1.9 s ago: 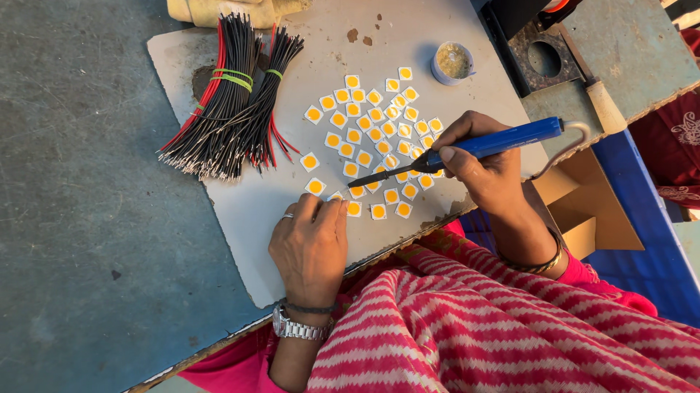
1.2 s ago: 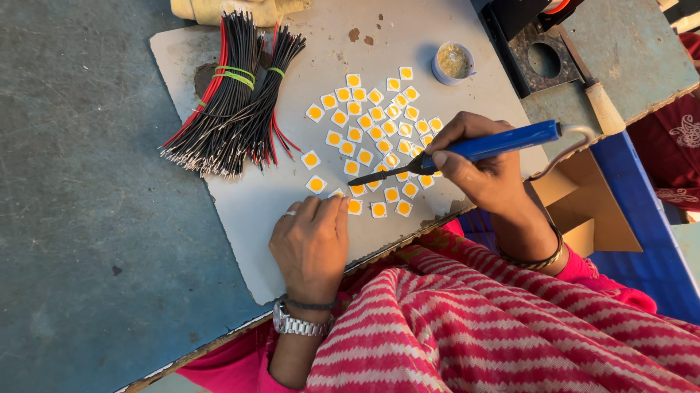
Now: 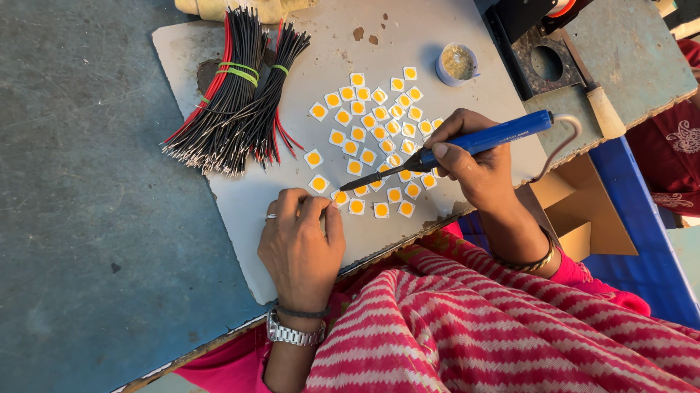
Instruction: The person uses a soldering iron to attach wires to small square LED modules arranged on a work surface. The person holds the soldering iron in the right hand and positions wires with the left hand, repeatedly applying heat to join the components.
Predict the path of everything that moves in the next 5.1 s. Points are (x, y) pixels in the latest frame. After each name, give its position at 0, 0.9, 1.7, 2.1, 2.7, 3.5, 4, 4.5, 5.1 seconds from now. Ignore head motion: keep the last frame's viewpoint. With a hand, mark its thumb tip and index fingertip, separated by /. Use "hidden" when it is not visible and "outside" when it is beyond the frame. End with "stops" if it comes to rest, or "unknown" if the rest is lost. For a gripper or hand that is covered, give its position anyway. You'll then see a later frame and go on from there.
blue soldering iron: (472, 143) (482, 142) (468, 150) (479, 148) (479, 137) (454, 128) (469, 132) (457, 144) (464, 138)
left hand: (333, 207)/(326, 207) (332, 224)/(327, 221) (333, 219)/(324, 221) (320, 215)/(314, 214) (323, 203)/(318, 201) (323, 184)/(315, 186) (316, 205)/(312, 199) (315, 205)/(311, 203) (310, 205)/(307, 201)
right hand: (441, 148)/(435, 145) (449, 147)/(443, 146) (438, 159)/(432, 155) (447, 156)/(440, 152) (449, 139)/(443, 137) (422, 133)/(420, 134) (440, 134)/(433, 133) (424, 148)/(421, 146) (432, 140)/(428, 140)

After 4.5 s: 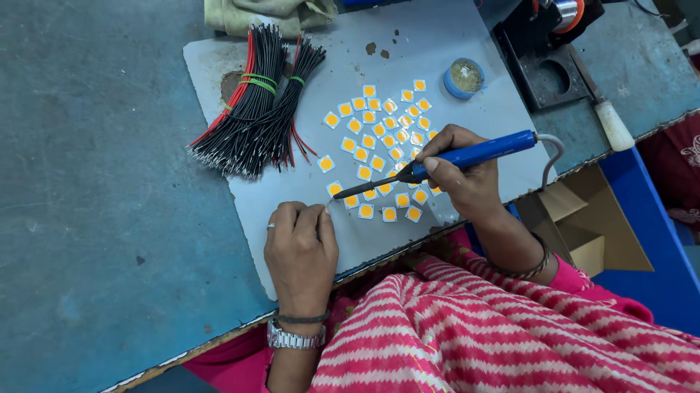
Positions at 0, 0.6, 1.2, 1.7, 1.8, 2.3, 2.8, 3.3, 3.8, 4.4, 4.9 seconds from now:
blue soldering iron: (462, 157) (469, 152) (485, 127) (477, 127) (477, 127) (480, 131) (479, 141) (470, 145) (468, 150) (478, 153) (504, 135)
left hand: (324, 213)/(320, 211) (319, 212)/(317, 208) (333, 191)/(332, 185) (336, 177)/(331, 177) (337, 176)/(332, 176) (333, 177)/(328, 176) (334, 187)/(329, 187) (333, 187)/(328, 186) (325, 179)/(321, 177) (315, 171)/(313, 165) (346, 166)/(344, 163)
right hand: (430, 161)/(427, 159) (437, 154)/(434, 153) (453, 125)/(452, 126) (445, 128)/(444, 129) (445, 129)/(443, 129) (447, 132)/(446, 130) (443, 143)/(443, 142) (433, 147)/(432, 147) (428, 155)/(429, 152) (440, 156)/(440, 154) (471, 133)/(469, 132)

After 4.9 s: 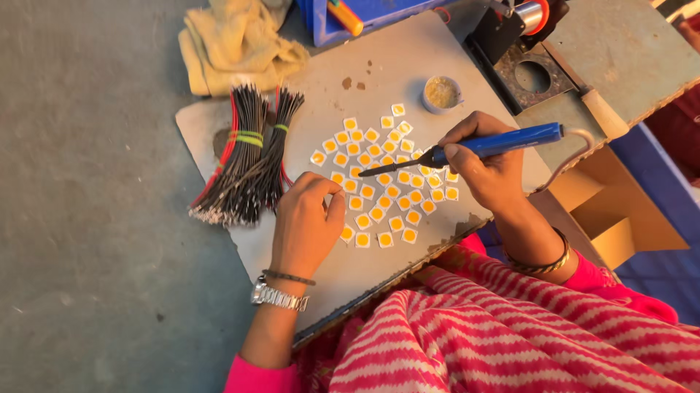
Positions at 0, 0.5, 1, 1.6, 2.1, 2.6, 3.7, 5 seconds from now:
blue soldering iron: (483, 145) (461, 139) (443, 126) (430, 125) (404, 112) (448, 110) (392, 162) (399, 162)
left hand: (339, 196)/(336, 194) (328, 179)/(326, 176) (322, 180)/(321, 177) (326, 180)/(323, 177) (326, 180)/(324, 176) (329, 181)/(327, 176) (351, 195)/(348, 189) (346, 196)/(344, 194)
right hand: (451, 148)/(450, 146) (430, 144)/(430, 139) (412, 134)/(412, 130) (397, 136)/(398, 132) (378, 131)/(378, 126) (420, 112)/(416, 100) (362, 190)/(366, 158) (367, 188)/(373, 158)

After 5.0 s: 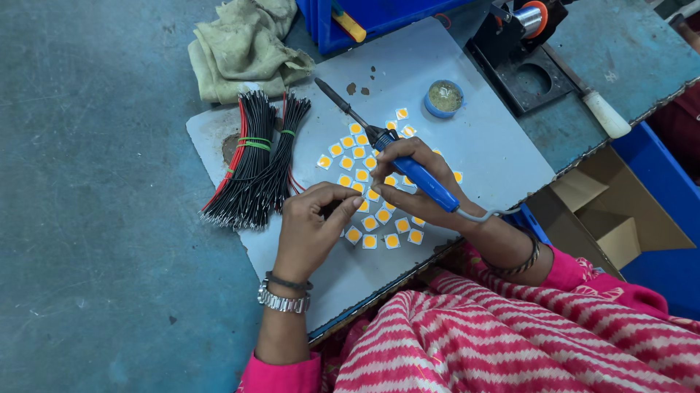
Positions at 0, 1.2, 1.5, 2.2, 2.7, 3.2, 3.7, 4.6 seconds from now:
blue soldering iron: (407, 166) (456, 143) (452, 144) (461, 142) (455, 143) (462, 143) (472, 156) (460, 175)
left hand: (357, 199)/(355, 197) (335, 195)/(329, 198) (335, 194)/(329, 198) (341, 191)/(337, 188) (341, 191)/(339, 193) (339, 188)/(335, 188) (355, 202)/(353, 197) (345, 194)/(340, 192)
right hand: (376, 191)/(382, 162) (425, 148)/(420, 146) (418, 150)/(415, 148) (428, 146)/(424, 142) (422, 148)/(419, 146) (428, 148)/(424, 144) (439, 162)/(434, 158) (427, 183)/(421, 177)

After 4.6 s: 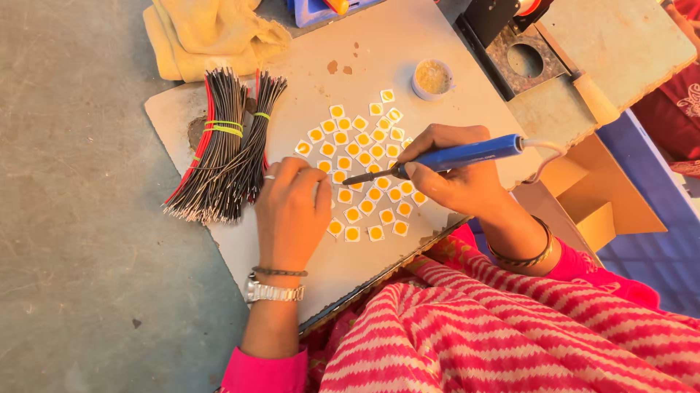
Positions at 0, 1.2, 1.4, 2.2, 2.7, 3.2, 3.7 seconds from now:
blue soldering iron: (451, 157) (456, 155) (451, 156) (458, 155) (459, 155) (455, 156) (699, 79)
left hand: (326, 180)/(321, 178) (336, 195)/(335, 189) (330, 198)/(333, 188) (313, 196)/(320, 185) (314, 196)/(321, 183) (315, 194)/(322, 183) (310, 206)/(319, 194)
right hand: (415, 167)/(409, 161) (421, 166)/(414, 158) (419, 168)/(410, 160) (422, 167)/(415, 159) (424, 167)/(417, 159) (425, 170)/(414, 162) (679, 46)/(687, 51)

